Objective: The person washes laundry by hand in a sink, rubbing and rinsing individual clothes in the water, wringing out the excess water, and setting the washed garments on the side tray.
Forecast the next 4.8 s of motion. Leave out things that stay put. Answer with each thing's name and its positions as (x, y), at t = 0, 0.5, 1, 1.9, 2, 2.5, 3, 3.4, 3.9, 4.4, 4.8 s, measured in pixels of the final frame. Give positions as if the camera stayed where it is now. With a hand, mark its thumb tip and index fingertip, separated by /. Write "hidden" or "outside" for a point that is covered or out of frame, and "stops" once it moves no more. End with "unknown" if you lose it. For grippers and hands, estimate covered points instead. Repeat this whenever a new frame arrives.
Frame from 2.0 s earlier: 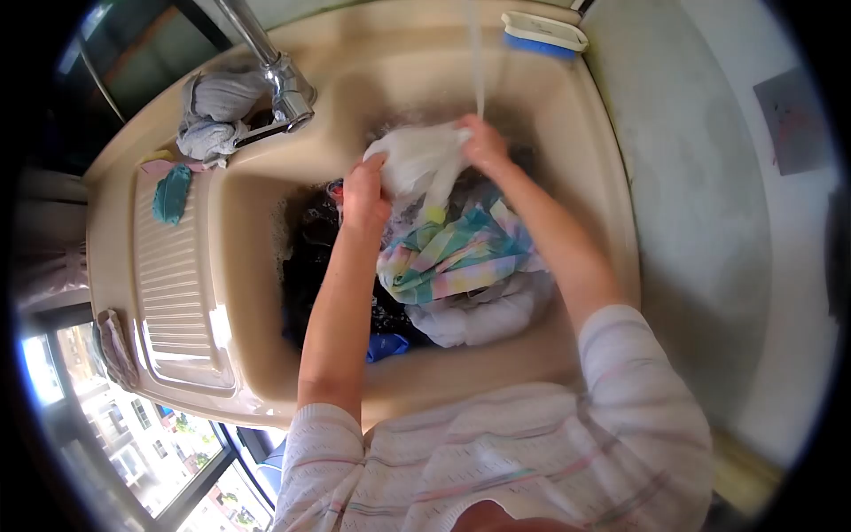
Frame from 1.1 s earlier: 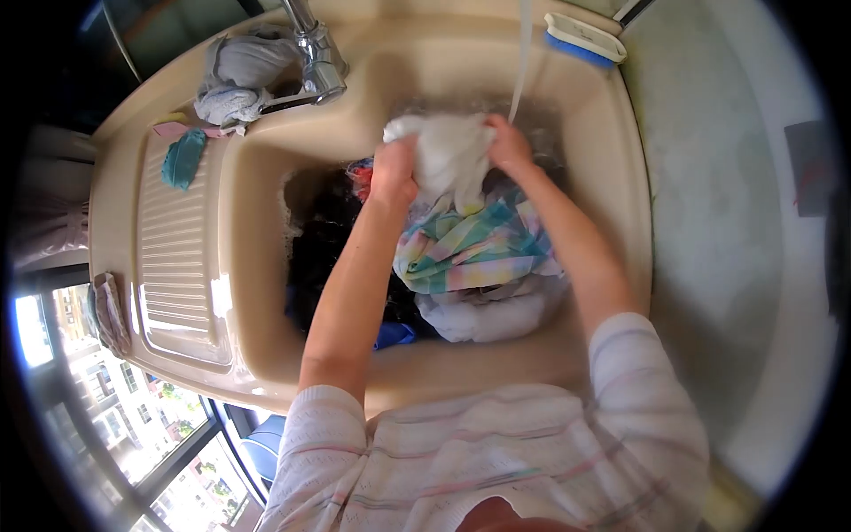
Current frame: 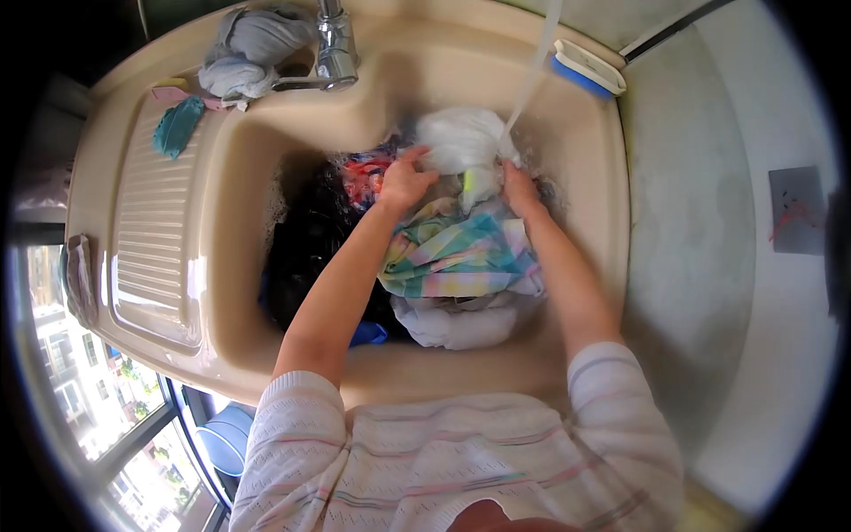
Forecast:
white garment: (465, 141) (531, 125) (482, 151) (446, 196) (438, 196) (465, 224) (448, 254) (448, 271) (444, 235) (514, 281) (452, 242)
left hand: (431, 176)/(424, 155) (420, 183)/(422, 169) (419, 171)/(425, 174) (425, 162)/(451, 146) (412, 160)/(445, 142) (487, 201)/(486, 182) (452, 192)/(473, 183) (442, 179)/(483, 167) (463, 249)/(440, 227) (459, 202)/(509, 215) (407, 167)/(418, 160)
right hand: (501, 187)/(499, 168) (591, 106)/(587, 46) (498, 135)/(486, 118) (460, 148)/(436, 129) (463, 160)/(425, 142) (449, 133)/(443, 133) (420, 178)/(399, 172) (498, 128)/(473, 124) (420, 204)/(431, 189) (487, 172)/(496, 160) (457, 196)/(467, 188)

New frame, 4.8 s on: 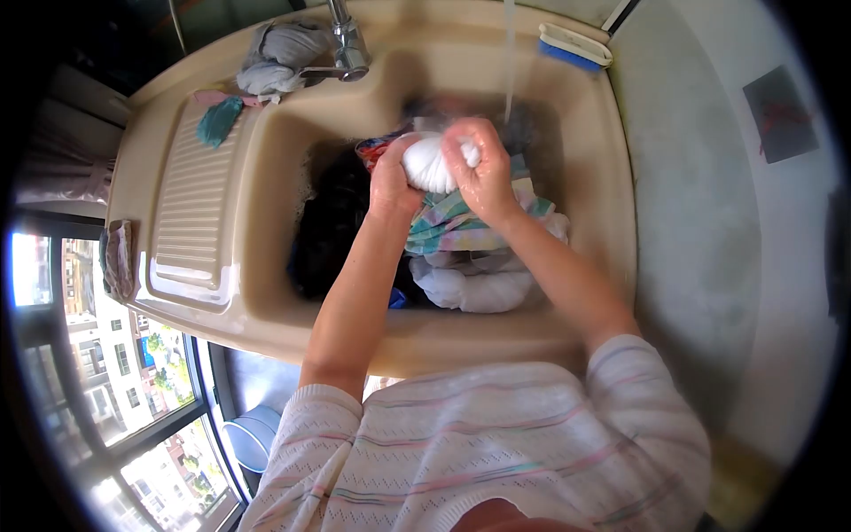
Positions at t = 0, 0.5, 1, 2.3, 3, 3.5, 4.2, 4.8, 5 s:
white garment: (433, 162) (446, 202) (413, 212) (109, 253) (121, 241) stops
dark gray garment: hidden hidden hidden hidden (489, 162) (508, 131) (502, 55) (501, 134) (457, 118)
pastel plaid garment: (459, 223) (459, 223) (459, 223) (454, 217) (488, 222) (487, 222) (470, 221) stops
left hand: (410, 133)/(421, 129) (528, 242)/(529, 233) (402, 192)/(387, 179) (124, 222)/(125, 204) (449, 237)/(455, 229) (450, 237)/(453, 231) (475, 101)/(477, 98) (458, 162)/(462, 149) (458, 98)/(471, 83)
right hand: (446, 143)/(453, 135) (430, 204)/(416, 199) (432, 167)/(408, 174) (468, 219)/(481, 212) (505, 139)/(507, 129) (522, 102)/(516, 104) unknown

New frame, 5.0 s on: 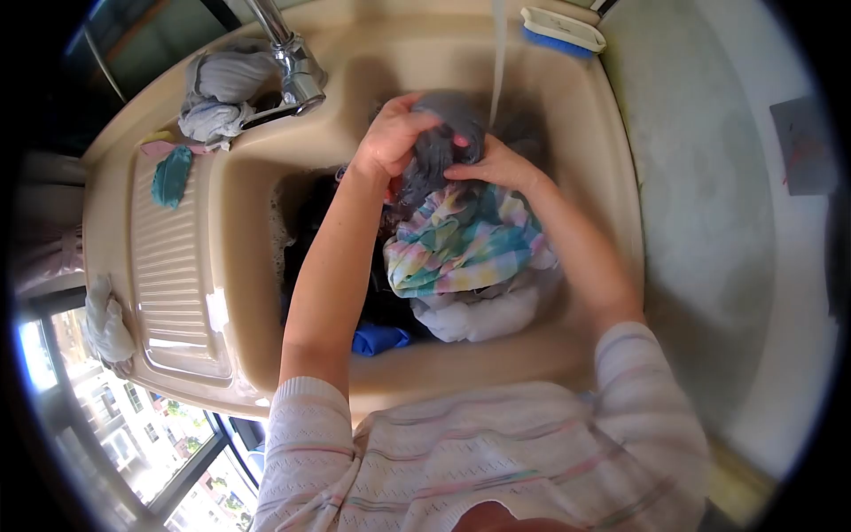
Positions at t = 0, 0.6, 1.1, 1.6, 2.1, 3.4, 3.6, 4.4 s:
dark gray garment: (441, 140) (460, 157) (459, 156) (451, 134) (441, 142) (438, 131) (452, 131) (473, 141)
chrome faucet lever: (270, 114) (270, 114) (281, 107) (255, 102) stops
left hand: (442, 120)/(454, 96) (439, 196)/(435, 189) (284, 91)/(300, 103) (415, 133)/(441, 150) (399, 118)/(410, 115) (395, 116)/(395, 117) (425, 157)/(412, 135) (457, 146)/(451, 112)
right hand: (450, 174)/(446, 148) (500, 164)/(503, 159) (488, 155)/(483, 143) (477, 131)/(482, 124) (462, 118)/(473, 121) (487, 109)/(497, 112) (477, 142)/(487, 135) (460, 141)/(449, 126)

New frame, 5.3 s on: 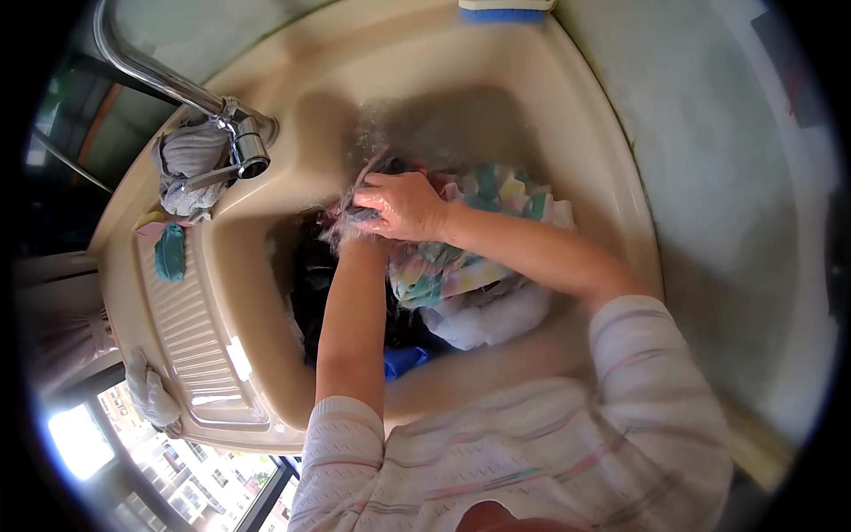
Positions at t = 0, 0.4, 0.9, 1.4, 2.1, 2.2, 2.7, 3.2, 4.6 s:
dark gray garment: (372, 199) (430, 138) (411, 10) (412, 145) (454, 85) (456, 124) (396, 196) (423, 139) (371, 154)
left hand: (372, 153)/(394, 150) (398, 169)/(376, 153) (408, 32)/(395, 13) (447, 207)/(438, 208) (439, 215)/(440, 203) (441, 202)/(439, 188) (401, 148)/(434, 143) (411, 178)/(399, 156) (447, 177)/(366, 121)
right hand: (364, 228)/(363, 206) (479, 138)/(473, 110) outside (469, 153)/(471, 140) (458, 64)/(458, 53) (474, 121)/(473, 100) (383, 278)/(368, 277) (487, 140)/(487, 127) (373, 177)/(301, 165)

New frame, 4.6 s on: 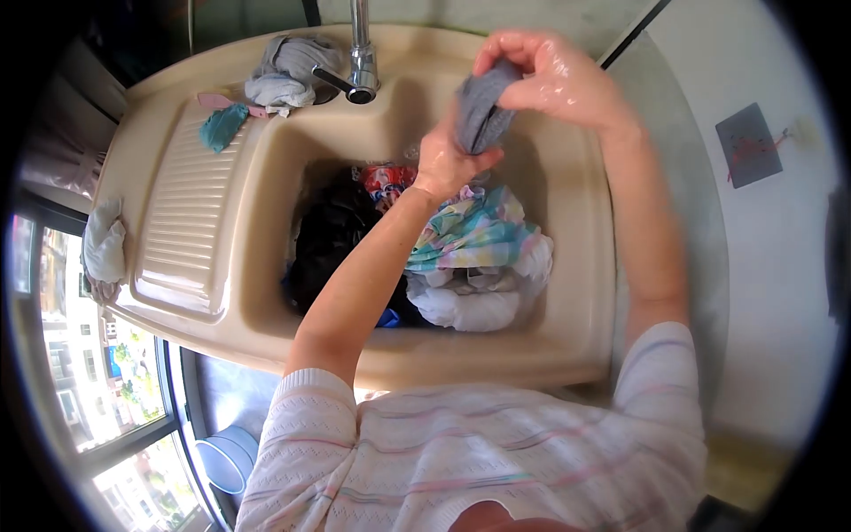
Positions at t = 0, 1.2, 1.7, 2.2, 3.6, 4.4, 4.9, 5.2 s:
dark gray garment: (484, 106) (433, 166) (453, 188) (447, 192) (421, 181) (443, 242) stops
left hand: (501, 153)/(469, 102) (408, 132)/(438, 135) (456, 186)/(486, 192) (462, 225)/(439, 220) (401, 160)/(415, 159) (514, 271)/(508, 266) (508, 269)/(506, 261) (505, 267)/(510, 258)
right hand: (511, 96)/(485, 76) (441, 126)/(428, 125) (483, 123)/(442, 111) (428, 156)/(433, 152) (443, 132)/(438, 124) (387, 231)/(392, 236) (389, 239)/(398, 244) (404, 228)/(412, 233)

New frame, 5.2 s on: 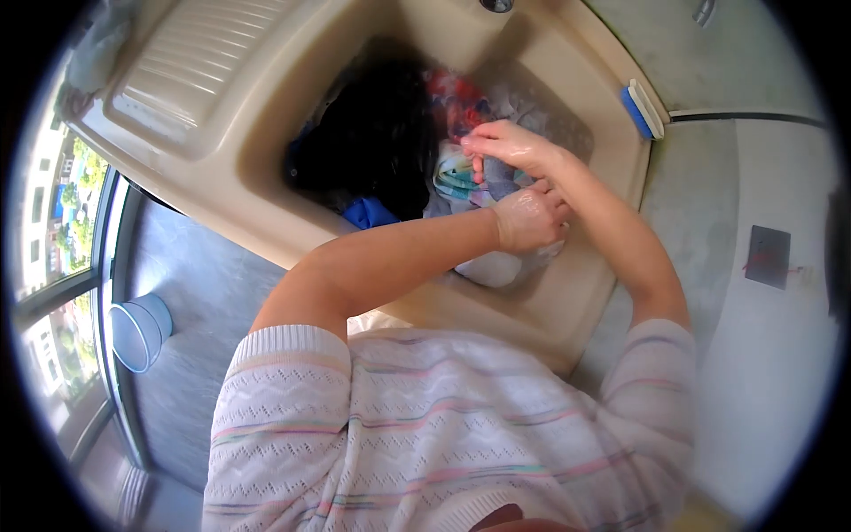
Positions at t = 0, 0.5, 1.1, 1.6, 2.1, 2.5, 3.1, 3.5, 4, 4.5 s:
dark gray garment: (505, 180) (498, 97) (135, 16) (122, 57) (134, 41) stops
red and blue patterned garment: (456, 102) (456, 102) (456, 102) (456, 102) (456, 102) (478, 118) (575, 80) (560, 99) (544, 111) (540, 150)
left hand: (546, 233)/(553, 227) (460, 40)/(469, 65) (107, 37)/(105, 32) (87, 81)/(90, 73) outside (452, 134)/(457, 114) (582, 44)/(590, 38) (527, 63)/(532, 37) (515, 65)/(518, 83) (498, 109)/(503, 117)
right hand: (468, 145)/(468, 154) (566, 165)/(564, 132) (534, 153)/(529, 148) (538, 147)/(531, 143) (497, 123)/(504, 117) (496, 160)/(503, 155) (527, 103)/(522, 88) (581, 108)/(581, 103) (545, 113)/(543, 113) (509, 99)/(508, 106)

